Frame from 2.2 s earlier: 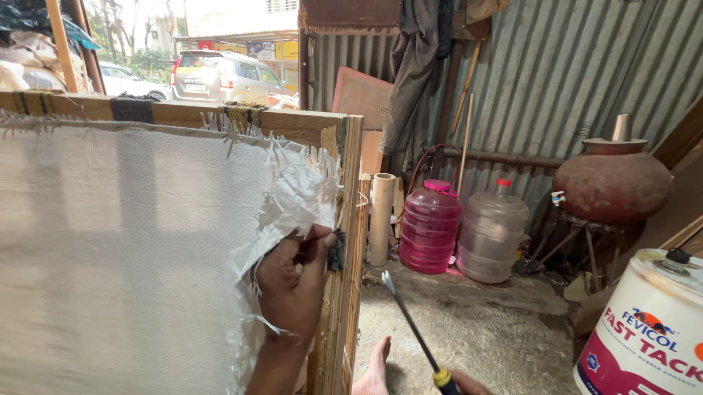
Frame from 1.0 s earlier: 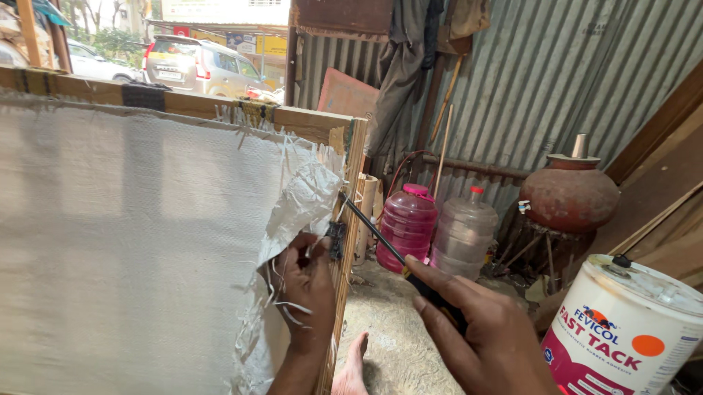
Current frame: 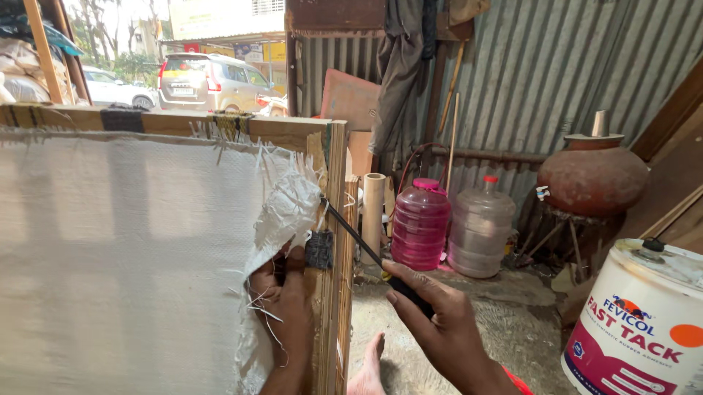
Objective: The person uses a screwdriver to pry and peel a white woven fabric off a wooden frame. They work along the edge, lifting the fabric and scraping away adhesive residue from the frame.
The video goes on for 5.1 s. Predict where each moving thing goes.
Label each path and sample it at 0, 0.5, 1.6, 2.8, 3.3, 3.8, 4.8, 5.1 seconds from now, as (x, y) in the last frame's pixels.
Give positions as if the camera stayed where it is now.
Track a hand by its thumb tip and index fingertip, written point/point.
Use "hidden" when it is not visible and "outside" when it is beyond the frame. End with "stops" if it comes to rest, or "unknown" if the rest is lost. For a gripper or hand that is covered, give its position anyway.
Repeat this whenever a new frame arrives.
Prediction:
black and yellow screwdriver: (381, 264) (362, 257) (372, 277) hidden hidden (355, 195) (345, 166) (307, 168)
white woven fabric: (143, 261) (136, 269) (112, 273) (63, 277) (72, 277) (65, 269) (58, 277) (62, 279)
left hand: (299, 253)/(296, 248) (263, 239)/(265, 237) (285, 246)/(251, 213) (265, 239)/(240, 212) (270, 239)/(267, 220) (276, 240)/(274, 219) (256, 239)/(259, 226) (259, 238)/(260, 229)
right hand: (393, 302)/(391, 267) (364, 274)/(352, 272) (384, 311)/(380, 299) unknown

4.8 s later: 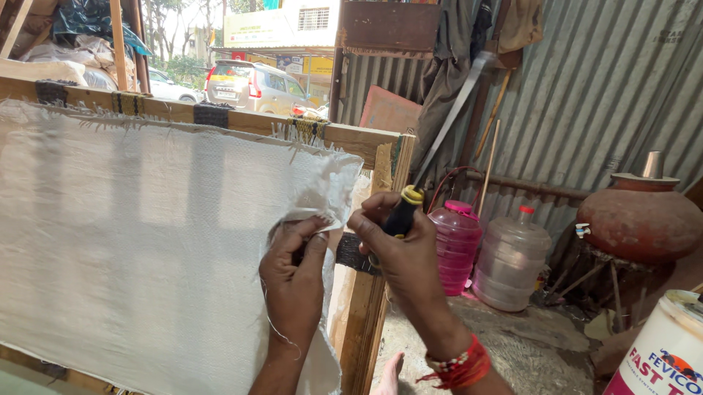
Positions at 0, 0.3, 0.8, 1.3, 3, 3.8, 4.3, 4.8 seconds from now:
black and yellow screwdriver: (420, 178) (385, 176) (369, 200) (429, 350) (440, 380) (439, 352) (438, 332) (487, 352)
white woven fabric: (165, 250) (170, 252) (194, 261) (226, 262) (235, 256) (241, 249) stops
left hand: (326, 237)/(330, 225) (329, 236)/(332, 228) (327, 233)/(326, 223) (367, 266)/(379, 240) (392, 271)/(362, 253) (401, 241)/(365, 252) (401, 249)/(367, 252) (400, 261)/(369, 250)
right hand: (356, 217)/(367, 205) (352, 228)/(362, 224) (363, 262)/(376, 256) (450, 366)/(433, 374) outside unknown

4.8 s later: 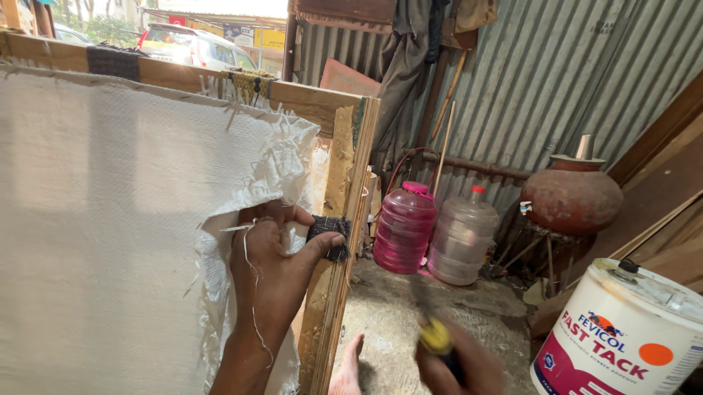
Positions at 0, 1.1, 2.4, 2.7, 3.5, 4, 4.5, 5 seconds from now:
black and yellow screwdriver: (431, 326) (386, 279) (410, 324) (414, 289) (409, 301) (430, 296) stops
white woven fabric: (132, 230) (117, 236) (124, 236) (116, 238) (106, 248) (127, 249) (142, 246) (128, 250)
left hand: (338, 238)/(303, 227) (331, 236)/(301, 226) (317, 236)/(303, 223) (292, 227)/(297, 218) (293, 225)/(289, 207) (289, 232)/(292, 205) (300, 250)/(302, 242) (289, 258)/(277, 254)
right hand: (418, 338)/(412, 305) (402, 309)/(392, 308) (415, 322)/(410, 300) (423, 301)/(412, 301) (438, 344)/(431, 300) (459, 340)/(447, 297) stops

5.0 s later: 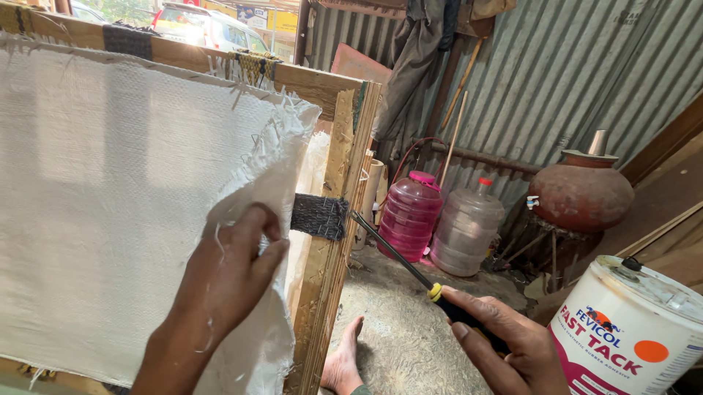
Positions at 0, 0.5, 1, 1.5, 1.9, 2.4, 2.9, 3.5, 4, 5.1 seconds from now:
black and yellow screwdriver: (428, 285) (431, 286) (425, 286) (421, 285) (404, 293) (383, 286) (388, 282) (400, 283) (389, 272) (370, 258)
left hand: (290, 236)/(278, 231) (316, 256)/(302, 265) (329, 267)/(304, 249) (340, 305)/(304, 261) (338, 302)/(303, 257) (336, 302)/(303, 264) (340, 302)/(308, 259) (339, 302)/(303, 262) (338, 302)/(305, 260) (340, 300)/(312, 263)
right hand: (459, 330)/(449, 291) (460, 336)/(450, 290) (453, 334)/(444, 291) (450, 343)/(440, 298) (417, 330)/(418, 288) (394, 309)/(394, 284) (397, 302)/(389, 287) (408, 308)/(411, 283) (396, 295)/(387, 281) (375, 248)/(361, 283)

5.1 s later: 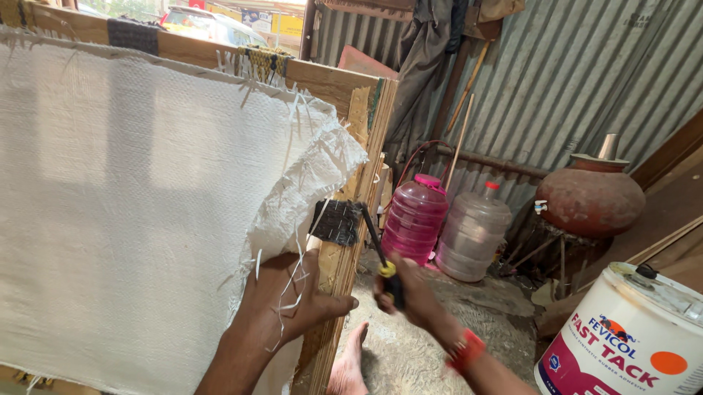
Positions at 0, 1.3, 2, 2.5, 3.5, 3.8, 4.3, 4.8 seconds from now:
black and yellow screwdriver: (384, 262) (402, 205) (398, 281) (392, 284) (369, 264) (375, 285) (380, 279) (378, 297)
right hand: (390, 253)/(375, 289) (361, 217)/(363, 205) (404, 289)/(397, 315) (395, 298)/(393, 322) (381, 254)/(359, 282) (394, 281)/(380, 327) (394, 276)/(373, 313) (384, 282)/(395, 342)

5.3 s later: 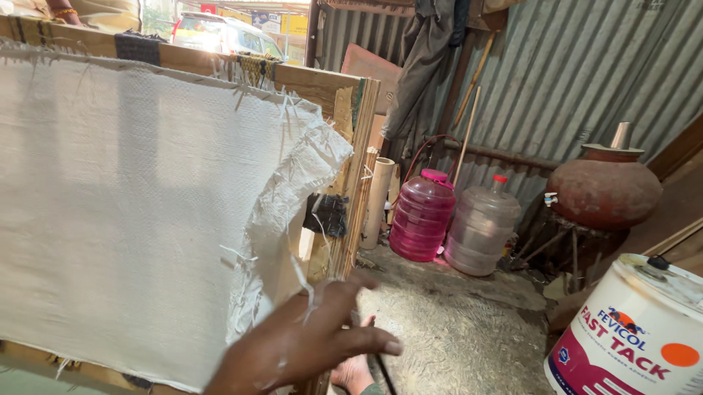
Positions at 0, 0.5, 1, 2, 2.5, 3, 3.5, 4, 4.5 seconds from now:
black and yellow screwdriver: (384, 373) (400, 336) (414, 302) (416, 307) (422, 310) (404, 290) (396, 284) (397, 295) (405, 295)
left hand: (397, 338)/(373, 323) (391, 337)/(391, 322) (326, 223)/(320, 217) (372, 250)/(341, 235) (375, 249)/(354, 231) (372, 239)/(347, 244) (372, 236)/(342, 250) (377, 250)/(348, 254) (380, 243)/(352, 245)
right hand: (411, 325)/(401, 343) (430, 357)/(427, 336) (434, 351)/(439, 304) (433, 352)/(434, 305) (441, 355)/(439, 308) (422, 316)/(421, 284) (401, 291)/(390, 287) (408, 315)/(390, 302) (416, 314)/(403, 301)

